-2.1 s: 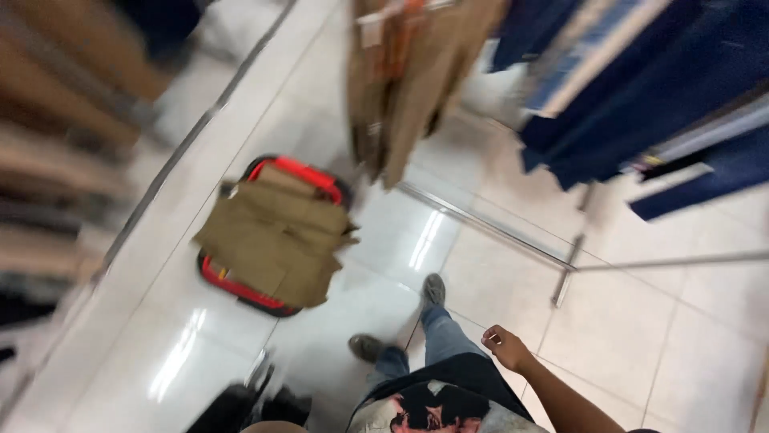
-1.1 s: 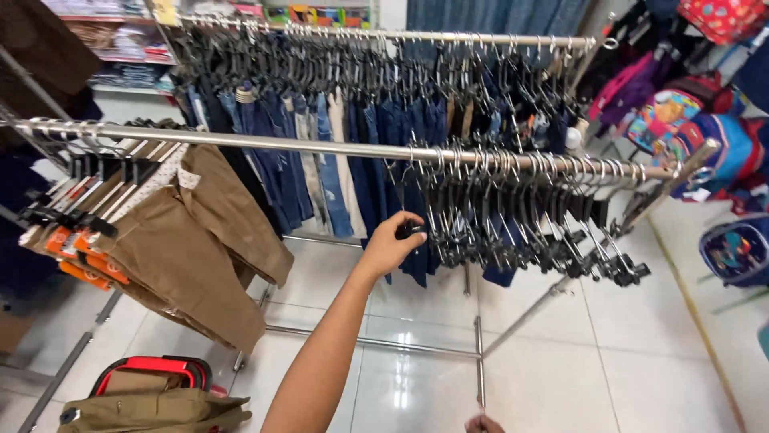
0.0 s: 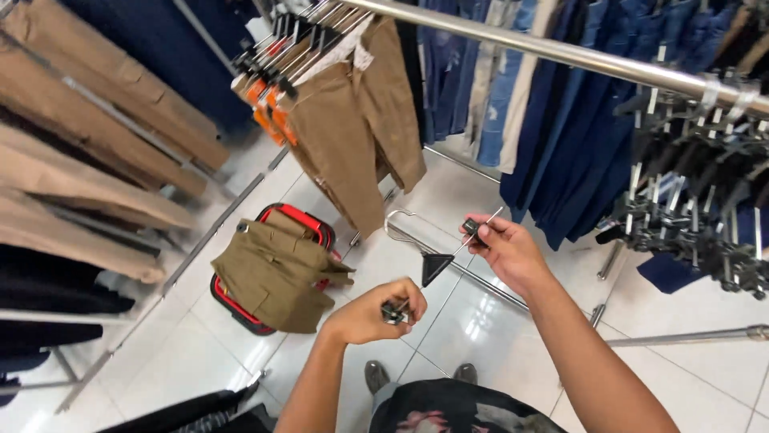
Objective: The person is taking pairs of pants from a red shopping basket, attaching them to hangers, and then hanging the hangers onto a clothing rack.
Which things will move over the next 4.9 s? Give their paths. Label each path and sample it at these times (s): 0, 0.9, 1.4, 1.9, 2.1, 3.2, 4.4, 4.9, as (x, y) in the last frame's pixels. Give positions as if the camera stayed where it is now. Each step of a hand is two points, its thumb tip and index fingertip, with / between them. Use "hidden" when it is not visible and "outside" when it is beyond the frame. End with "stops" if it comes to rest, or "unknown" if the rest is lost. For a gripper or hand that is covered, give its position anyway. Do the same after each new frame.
black and metal clip hanger: (435, 265) (442, 307) (450, 305) (444, 288) (441, 287) (434, 286) (235, 338) (239, 339)
left hand: (409, 329)/(407, 303) (405, 344)/(413, 274) (426, 340)/(428, 305) (409, 326)/(404, 312) (405, 322)/(400, 313) (359, 402)/outside (214, 351)/(223, 338) (230, 345)/(234, 333)
right hand: (479, 229)/(470, 217) (462, 291)/(456, 266) (458, 291)/(459, 269) (454, 284)/(462, 271) (451, 282)/(461, 268) (443, 280)/(446, 271) (244, 337)/(245, 317) (244, 353)/(220, 341)

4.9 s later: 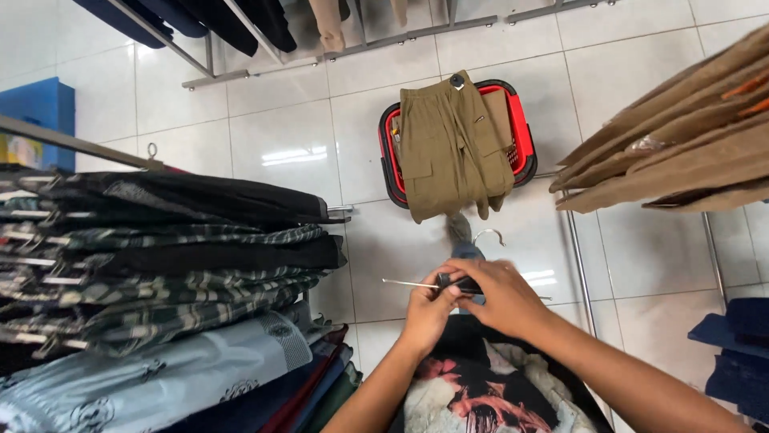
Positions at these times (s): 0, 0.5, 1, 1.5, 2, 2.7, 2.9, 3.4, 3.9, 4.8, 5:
black and metal clip hanger: (466, 284) (483, 140) (477, 77) (471, 65) (494, 75) (561, 171) (586, 187) (596, 230) (502, 287) (511, 319) (508, 317)
olive cargo pants: (451, 148) (451, 148) (451, 148) (447, 144) (451, 142) (453, 191) (457, 208) (441, 257) (427, 296) (437, 310) (439, 313)
left hand: (457, 284)/(459, 266) (455, 213)/(456, 215) (436, 139)/(430, 147) (412, 101)/(403, 83) (414, 95)/(407, 87) (393, 183)/(390, 175) (398, 199)/(401, 195) (428, 261)/(429, 254) (432, 309)/(430, 303) (461, 345)/(451, 320) (462, 344)/(451, 319)
right hand: (462, 302)/(447, 266) (477, 148)/(474, 139) (472, 83)/(475, 75) (463, 74)/(462, 67) (489, 83)/(485, 69) (545, 172)/(544, 161) (571, 190)/(565, 177) (608, 243)/(589, 193) (481, 307)/(486, 269) (483, 327)/(489, 300) (478, 325)/(486, 291)

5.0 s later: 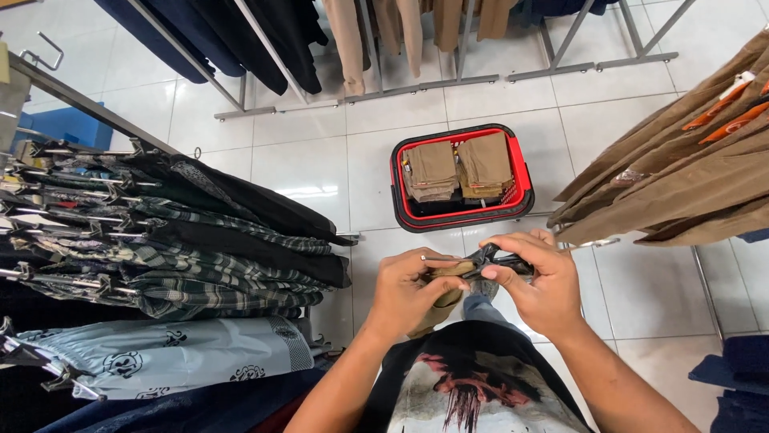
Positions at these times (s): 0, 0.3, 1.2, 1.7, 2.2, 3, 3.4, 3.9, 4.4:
black and metal clip hanger: (502, 260) (499, 255) (381, 215) (392, 228) (415, 228) (418, 243) (418, 255) (413, 259) (416, 262)
olive cargo pants: (445, 289) (445, 291) (418, 257) (418, 256) (430, 267) (433, 258) (438, 272) (435, 279) (432, 280)
left hand: (466, 279)/(457, 259) (470, 275)/(460, 249) (363, 239)/(364, 241) (371, 248)/(373, 248) (395, 251)/(393, 250) (422, 261)/(398, 237) (423, 258)/(430, 233) (404, 259)/(414, 253) (414, 259)/(416, 255)
right hand: (479, 266)/(485, 241) (469, 264)/(469, 230) (485, 219)/(476, 210) (478, 217)/(475, 216) (465, 234)/(450, 229) (442, 254)/(443, 251) (437, 268)/(440, 268) (434, 277)/(442, 270) (431, 288)/(446, 271)

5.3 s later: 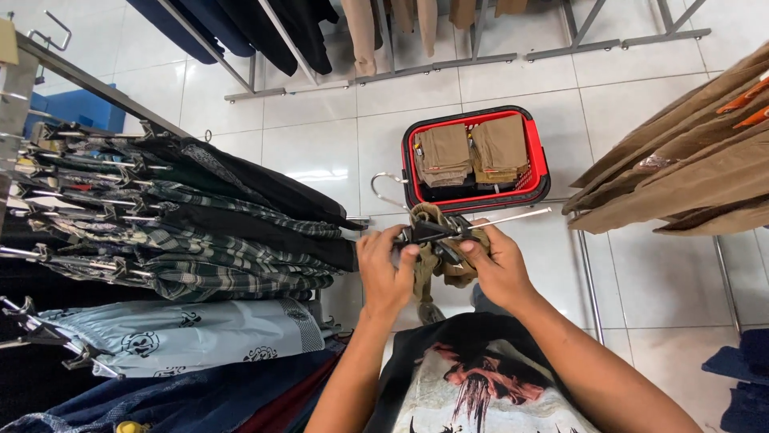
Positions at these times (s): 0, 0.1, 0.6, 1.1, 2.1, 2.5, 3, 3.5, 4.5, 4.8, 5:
black and metal clip hanger: (427, 232) (424, 235) (439, 238) (443, 242) (438, 244) (443, 243) (458, 239) (459, 236) (448, 259) (455, 262) (456, 257)
olive cargo pants: (442, 253) (439, 255) (429, 243) (440, 249) (450, 253) (448, 255) (447, 261) (452, 258) (444, 275) (450, 277) (451, 275)
left hand: (413, 249)/(397, 229) (420, 247)/(396, 236) (426, 243)/(397, 235) (427, 247)/(399, 238) (404, 248)/(383, 235) (387, 248)/(375, 238) (369, 241)/(361, 239) (378, 273)/(370, 245) (378, 252)/(377, 251) (381, 251)/(384, 245) (382, 252)/(384, 244)
right hand: (463, 241)/(457, 239) (458, 236)/(458, 228) (455, 242)/(479, 204) (474, 234)/(492, 213) (503, 241)/(508, 228) (512, 236)/(517, 222) (537, 236)/(542, 215) (535, 236)/(544, 206) (515, 276)/(520, 243) (577, 231)/(523, 261) (561, 212)/(531, 259)

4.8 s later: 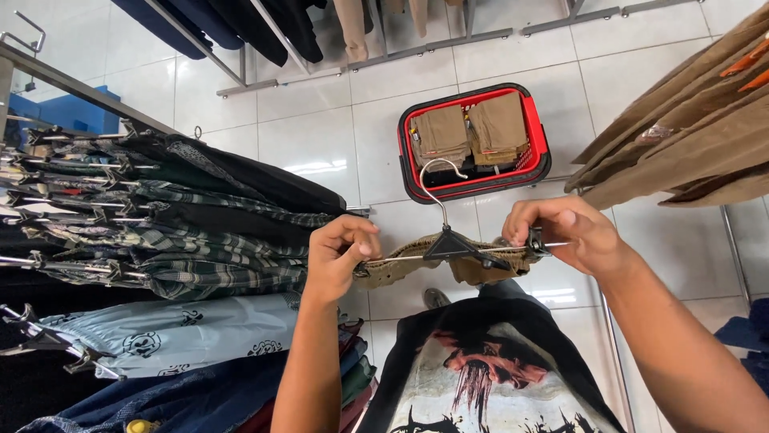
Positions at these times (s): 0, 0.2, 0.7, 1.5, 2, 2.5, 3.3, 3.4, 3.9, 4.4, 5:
black and metal clip hanger: (449, 247) (449, 241) (436, 232) (441, 239) (453, 232) (462, 222) (434, 225) (434, 228) (461, 262) (451, 251) (449, 234)
olive cargo pants: (445, 262) (446, 260) (441, 256) (441, 264) (421, 264) (426, 239) (433, 259) (434, 260) (463, 285) (453, 283) (455, 260)
left hand: (373, 239)/(377, 233) (374, 240)/(377, 232) (354, 230)/(360, 223) (324, 233)/(352, 225) (323, 277)/(382, 238) (379, 255)/(373, 226) (349, 252)/(355, 234) (346, 253)/(354, 235) (334, 310)/(372, 283) (335, 293)/(353, 281) (384, 270)/(358, 258)
right hand: (572, 208)/(519, 242) (556, 189)/(528, 239) (570, 165)/(544, 222) (564, 181)/(564, 222) (460, 237)/(469, 235) (464, 222)/(473, 214) (544, 200)/(518, 175) (578, 209)/(520, 196) (595, 234)/(557, 231) (581, 226)/(558, 225) (559, 240)/(550, 215)

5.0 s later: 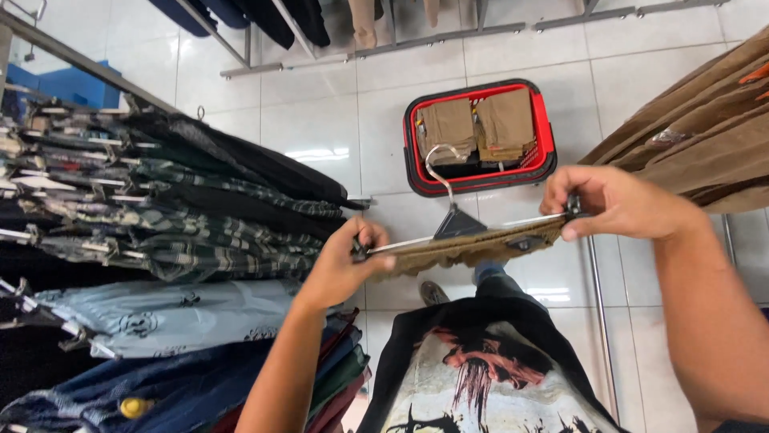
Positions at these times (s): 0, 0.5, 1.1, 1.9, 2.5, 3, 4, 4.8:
black and metal clip hanger: (458, 225) (504, 224) (487, 218) (623, 246) (657, 300) (668, 303) outside outside
olive cargo pants: (463, 251) (472, 250) (459, 241) (586, 312) (616, 374) (651, 361) outside outside
left hand: (389, 258)/(364, 244) (430, 239)/(407, 235) (461, 347)/(470, 332) outside (482, 410)/(481, 410) (531, 345)/(512, 302) outside outside
right hand: (571, 237)/(563, 211) (493, 254)/(533, 251) (483, 224)/(504, 226) (614, 258)/(635, 273) (645, 316)/(673, 325) (665, 315)/(684, 314) outside outside

